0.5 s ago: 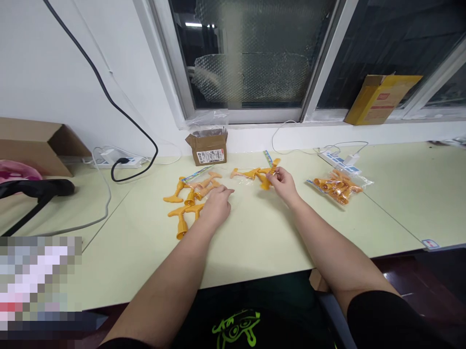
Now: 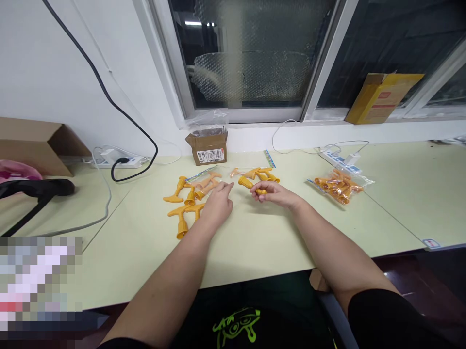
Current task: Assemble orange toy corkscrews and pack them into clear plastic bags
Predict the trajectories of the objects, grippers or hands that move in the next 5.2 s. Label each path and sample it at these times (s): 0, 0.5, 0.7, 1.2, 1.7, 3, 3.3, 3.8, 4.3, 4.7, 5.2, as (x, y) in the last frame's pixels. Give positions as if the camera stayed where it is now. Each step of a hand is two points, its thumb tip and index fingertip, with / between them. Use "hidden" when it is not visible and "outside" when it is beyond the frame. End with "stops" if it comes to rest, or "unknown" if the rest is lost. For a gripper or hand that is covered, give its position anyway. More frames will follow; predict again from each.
clear plastic bag with blue header: (214, 184) (213, 184) (217, 184) (220, 182) (223, 181) (226, 186) stops
orange toy corkscrew: (252, 185) (252, 184) (257, 176) (246, 195) (241, 195) (229, 186) (223, 181) stops
orange toy corkscrew: hidden hidden hidden hidden hidden (248, 174) (248, 174) (248, 174) (252, 180) (257, 182) (265, 169)
left hand: (225, 199)/(235, 184) (229, 198)/(241, 185) (231, 198)/(244, 189) (232, 195)/(242, 188) (233, 194)/(242, 191) (239, 206)/(251, 206) (240, 207)/(250, 205) (243, 203)/(245, 198) (238, 202)/(242, 197) stops
right hand: (259, 200)/(251, 192) (254, 183)/(251, 181) (259, 178)/(263, 177) (258, 200)/(245, 197) (247, 200)/(241, 193) (242, 205)/(239, 205) (242, 208)/(238, 204) (261, 183)/(253, 182) (257, 182)/(257, 182) (265, 189)/(268, 188) (269, 179)/(264, 173)

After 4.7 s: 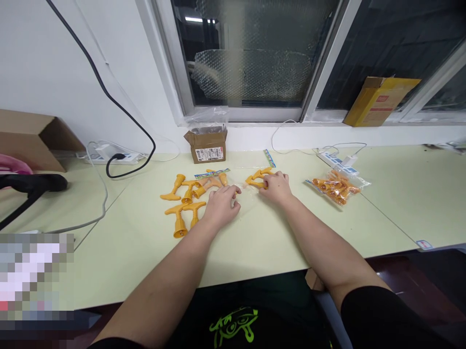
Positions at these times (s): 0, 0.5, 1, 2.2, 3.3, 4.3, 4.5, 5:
clear plastic bag with blue header: (223, 184) (225, 185) (224, 184) (232, 186) (236, 190) stops
orange toy corkscrew: (256, 181) (265, 168) (255, 188) (240, 200) (244, 201) (243, 199) stops
orange toy corkscrew: (265, 175) (265, 175) (265, 175) (265, 175) (264, 177) (262, 195) (258, 198) (266, 197)
left hand: (234, 203)/(240, 196) (234, 202)/(238, 196) (234, 197)/(236, 197) (249, 200)/(250, 200) (246, 202)/(250, 202) (236, 195)/(245, 196) (233, 192)/(240, 193) (234, 194)/(241, 194)
right hand: (264, 188)/(267, 188) (268, 179)/(263, 173) (254, 185)/(249, 185) (237, 202)/(233, 197) (267, 180)/(263, 173) (268, 191)/(267, 185) (260, 207)/(259, 200) (278, 200)/(280, 196)

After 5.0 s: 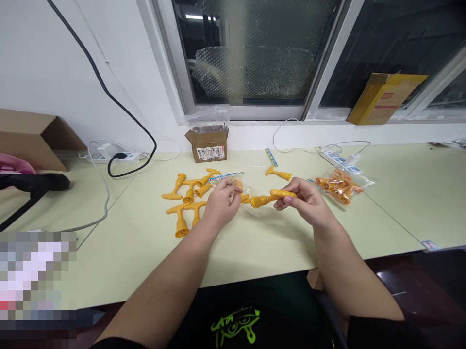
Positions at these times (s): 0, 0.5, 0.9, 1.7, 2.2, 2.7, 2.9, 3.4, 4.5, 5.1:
orange toy corkscrew: (270, 198) (254, 202) (248, 196) (248, 191) (249, 188) (249, 186) (249, 188) hidden hidden hidden
orange toy corkscrew: (280, 174) (280, 174) (280, 174) (280, 174) (276, 173) (280, 178) (283, 175) (272, 187) (247, 197) hidden
left hand: (235, 193)/(243, 193) (236, 196)/(247, 186) (237, 194)/(249, 189) (240, 201)/(256, 194) (240, 202)/(252, 199) (240, 201)/(252, 195) (239, 198)/(243, 192) (239, 194)/(243, 192) (243, 195)/(247, 193) (252, 204)/(259, 206)
right hand: (281, 200)/(283, 196) (258, 219)/(262, 214) (255, 204)/(256, 200) (247, 200)/(243, 196) (275, 172)/(270, 166) (281, 183)/(281, 180) (281, 178)/(281, 175) (282, 181)/(274, 186) (249, 201)/(243, 194) (244, 206)/(238, 198)

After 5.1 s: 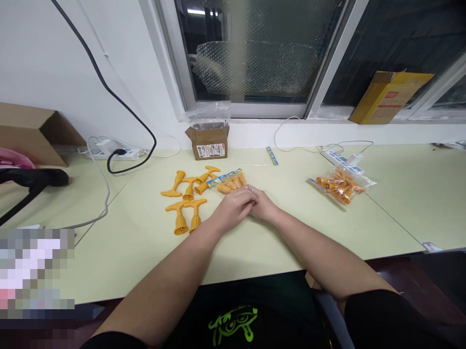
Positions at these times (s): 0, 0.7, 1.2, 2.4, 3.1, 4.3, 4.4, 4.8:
clear plastic bag with blue header: (234, 185) (244, 184) (246, 184) (243, 181) (242, 180) (239, 180) (239, 178) (234, 177)
orange toy corkscrew: (203, 186) (209, 184) (211, 184) (281, 197) (252, 192) (247, 185) (247, 184) hidden
left hand: (252, 203)/(259, 205) (208, 195)/(210, 184) (211, 192)/(211, 183) (247, 205)/(258, 191) (245, 197)/(256, 184) (241, 195)/(242, 190) (240, 193)/(241, 192) (245, 195)/(246, 198)
right hand: (243, 204)/(238, 196) (250, 198)/(250, 183) (254, 201)/(247, 198) (285, 188)/(283, 191) (256, 197)/(247, 192) (255, 194)/(248, 182) (254, 195)/(247, 185) (252, 192)/(245, 184)

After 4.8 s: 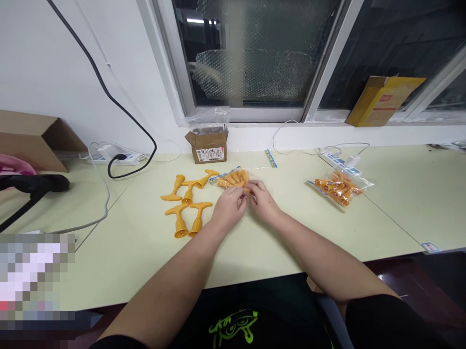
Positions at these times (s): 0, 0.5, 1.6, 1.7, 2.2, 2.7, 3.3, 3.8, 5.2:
clear plastic bag with blue header: (234, 180) (234, 182) (227, 186) (225, 187) (222, 195) (221, 201) (223, 209) (235, 223) (243, 199)
left hand: (244, 198)/(246, 201) (244, 199)/(245, 202) (240, 200)/(246, 196) (238, 197)/(245, 191) (247, 201)/(255, 204) (253, 208)/(259, 214) (261, 213)/(265, 214) (242, 200)/(241, 193) (224, 176)/(226, 180)
right hand: (251, 195)/(244, 187) (255, 188)/(252, 184) (250, 193)/(244, 187) (248, 196)/(242, 187) (248, 197)/(251, 188) (246, 198)/(248, 201) (243, 205)/(246, 204) (256, 218)/(246, 207) (264, 176)/(255, 178)

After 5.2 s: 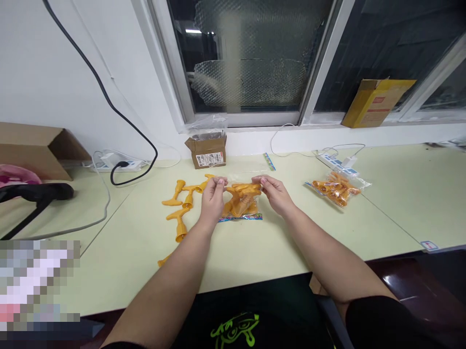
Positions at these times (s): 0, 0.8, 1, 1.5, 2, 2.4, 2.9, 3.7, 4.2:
clear plastic bag with blue header: (241, 202) (244, 206) (244, 210) (250, 213) (287, 176) (308, 169) stops
clear plastic bag with blue header: (256, 164) (256, 164) (256, 164) (256, 164) (256, 164) (256, 164) (254, 163) (254, 178) (247, 189)
orange toy corkscrew: (162, 262) (162, 262) (162, 262) (162, 262) (162, 262) (177, 250) (189, 241) (209, 197) (205, 200)
orange toy corkscrew: (180, 224) (180, 224) (180, 224) (180, 224) (180, 224) (180, 224) (180, 224) (181, 198) (187, 196)
left hand: (222, 180)/(225, 184) (226, 179)/(231, 186) (232, 181)/(234, 190) (233, 190)/(231, 185) (241, 206)/(244, 202) (227, 216)/(229, 210) (185, 251)/(192, 246) (205, 205)/(212, 198) (234, 204)/(240, 198)
right hand: (262, 179)/(253, 181) (263, 177)/(262, 185) (261, 179)/(257, 187) (260, 186)/(257, 191) (303, 164)/(300, 166) (344, 153)/(343, 149) (254, 181)/(251, 171) (263, 186)/(259, 188) (267, 191)/(261, 191)

